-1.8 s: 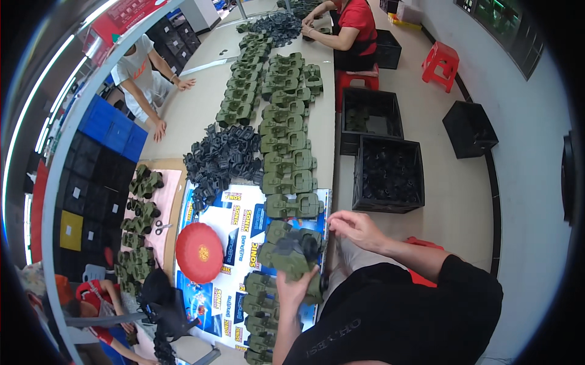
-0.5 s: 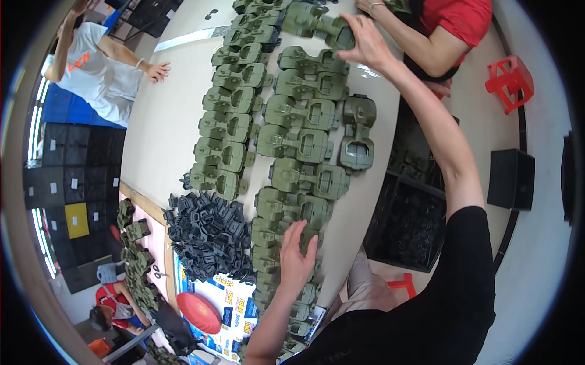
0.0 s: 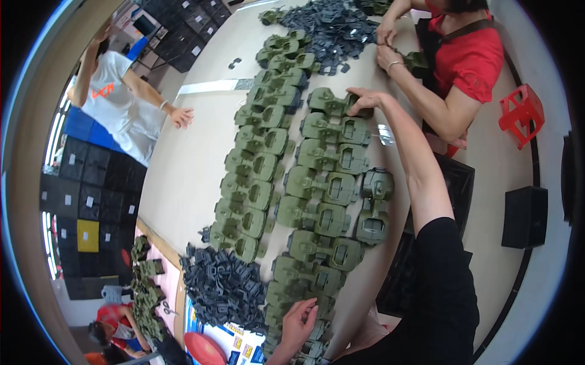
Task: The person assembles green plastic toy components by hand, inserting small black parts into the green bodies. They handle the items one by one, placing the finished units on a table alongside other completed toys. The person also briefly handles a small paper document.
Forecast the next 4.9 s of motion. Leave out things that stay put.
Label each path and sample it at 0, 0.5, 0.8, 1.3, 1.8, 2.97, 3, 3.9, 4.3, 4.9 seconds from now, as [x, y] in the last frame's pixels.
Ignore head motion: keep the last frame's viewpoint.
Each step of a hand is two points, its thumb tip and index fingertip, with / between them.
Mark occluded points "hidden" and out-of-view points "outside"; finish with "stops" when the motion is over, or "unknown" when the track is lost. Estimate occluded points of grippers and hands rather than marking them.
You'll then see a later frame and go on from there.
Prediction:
white paper slip with blue dot: hidden hidden [101, 221] [101, 221] [139, 280] outside stops
left hand: [318, 310]/[315, 301] [312, 287]/[312, 279] [334, 312]/[335, 303] [237, 289]/[241, 283] [155, 272]/[155, 269] outside/[239, 362] stops
right hand: [349, 113]/[348, 91] [390, 134]/[385, 138] [391, 144]/[388, 148] [394, 136]/[391, 136] [392, 133]/[389, 134] [248, 349]/[249, 345] stops

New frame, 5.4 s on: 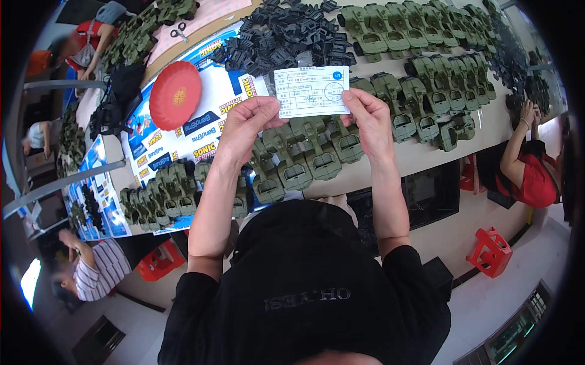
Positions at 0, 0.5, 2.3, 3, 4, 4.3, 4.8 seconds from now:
white paper slip with blue dot: [312, 91] [315, 24] outside [366, 26] [378, 28] [379, 27] [370, 27]
left hand: [274, 104]/[281, 102] [289, 31]/[291, 33] outside [333, 21]/[337, 24] [346, 22]/[347, 23] [346, 23]/[348, 23] unknown
right hand: [346, 95]/[337, 93] [369, 89]/[360, 86] [374, 106]/[366, 105] [402, 82]/[388, 77] [411, 73]/[397, 67] stops

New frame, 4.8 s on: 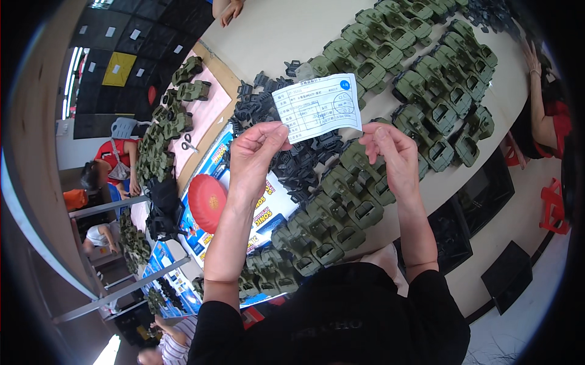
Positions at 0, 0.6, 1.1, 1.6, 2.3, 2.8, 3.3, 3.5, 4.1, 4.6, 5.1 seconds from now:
white paper slip with blue dot: [317, 107] [320, 111] [321, 113] [318, 115] [324, 121] [322, 123] [291, 81] [292, 78] [269, 73] [243, 68] [269, 93]
right hand: [379, 131]/[363, 128] [378, 132]/[364, 129] [373, 134]/[361, 128] [362, 137]/[356, 128] [359, 135]/[349, 135] [351, 131]/[344, 140] [311, 86]/[309, 95] [312, 86]/[309, 95] [346, 142]/[342, 135] [410, 173]/[405, 170] [442, 186]/[455, 180]

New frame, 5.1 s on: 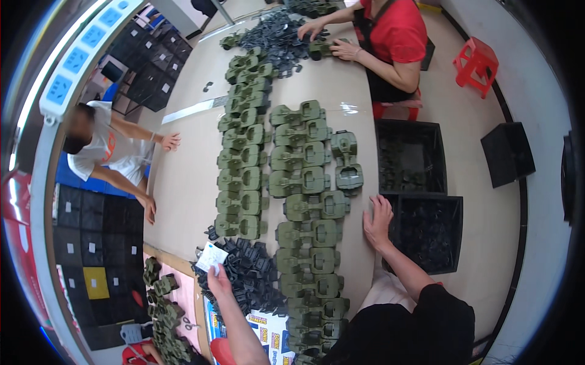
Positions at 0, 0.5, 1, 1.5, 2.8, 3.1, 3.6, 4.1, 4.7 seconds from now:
white paper slip with blue dot: [211, 258] [263, 283] [280, 290] [268, 300] [273, 310] [274, 313] [232, 324] [244, 338] [254, 360]
left hand: [211, 267]/[210, 263] [262, 291]/[261, 287] [277, 298]/[276, 293] [266, 306]/[267, 301] [275, 318]/[272, 314] [276, 321]/[272, 316] [231, 335]/[224, 323] [237, 345]/[229, 338] [237, 357]/[232, 354]
right hand: [366, 213]/[370, 199] [359, 215]/[365, 199] [368, 199]/[375, 186] [412, 120]/[410, 124] unknown

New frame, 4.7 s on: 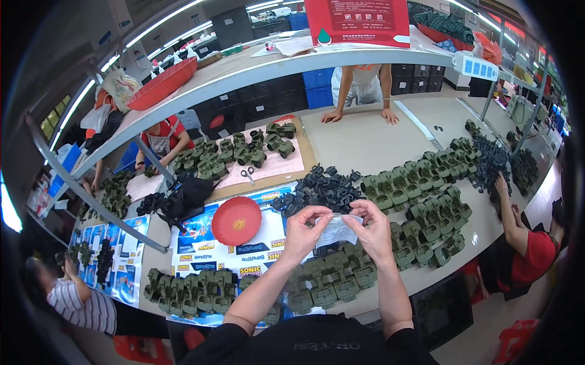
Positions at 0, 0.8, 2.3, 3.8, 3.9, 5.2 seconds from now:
white paper slip with blue dot: [336, 231] [315, 235] [384, 217] [382, 283] [391, 285] [358, 274]
left hand: [331, 217]/[330, 212] [306, 217]/[306, 213] outside [285, 286]/[287, 285] [287, 284]/[288, 282] [302, 285]/[302, 282]
right hand: [347, 216]/[352, 208] [320, 217]/[324, 212] [395, 193]/[394, 192] [397, 269]/[394, 267] [406, 273]/[403, 270] [372, 263]/[370, 262]

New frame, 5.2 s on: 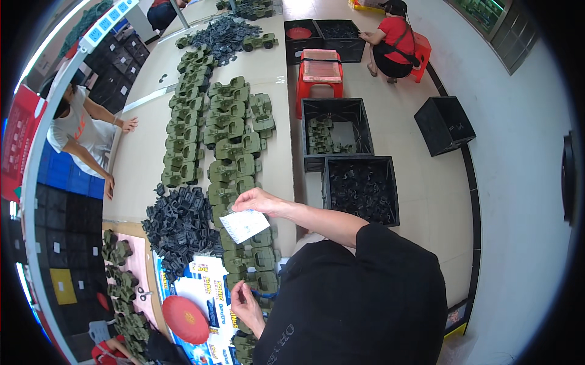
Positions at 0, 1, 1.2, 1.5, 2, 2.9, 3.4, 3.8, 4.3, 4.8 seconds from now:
white paper slip with blue dot: [244, 225] [247, 227] [251, 237] [253, 253] [252, 258] [259, 263] [267, 275] [277, 294] [275, 305] [316, 306]
left hand: [244, 285]/[243, 282] [247, 279]/[245, 277] [248, 279]/[246, 277] [232, 277]/[231, 266] [249, 261]/[248, 255] [254, 262]/[255, 255] [263, 274]/[264, 271] [276, 294]/[278, 293] [272, 303]/[276, 301] [313, 301]/[315, 295]
right hand: [235, 208]/[234, 210] [237, 208]/[236, 210] [238, 218]/[239, 220] [238, 237]/[240, 237] [238, 249]/[240, 247] [243, 256]/[244, 253] [253, 266]/[253, 261] [266, 285]/[264, 279] [265, 297]/[263, 290] [316, 298]/[316, 288]

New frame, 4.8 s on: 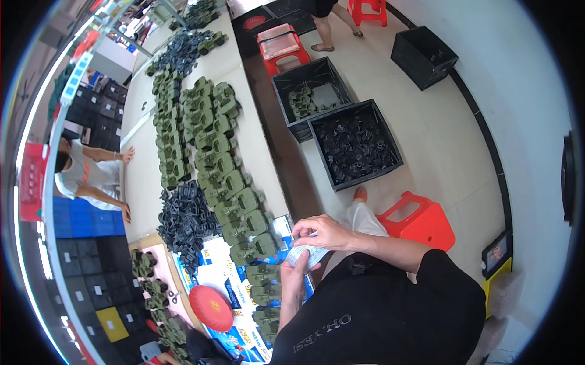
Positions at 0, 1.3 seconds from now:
white paper slip with blue dot: [306, 255] [389, 128]
left hand: [305, 252]/[308, 246] [380, 135]/[377, 136]
right hand: [298, 244]/[298, 235] [396, 112]/[391, 104]

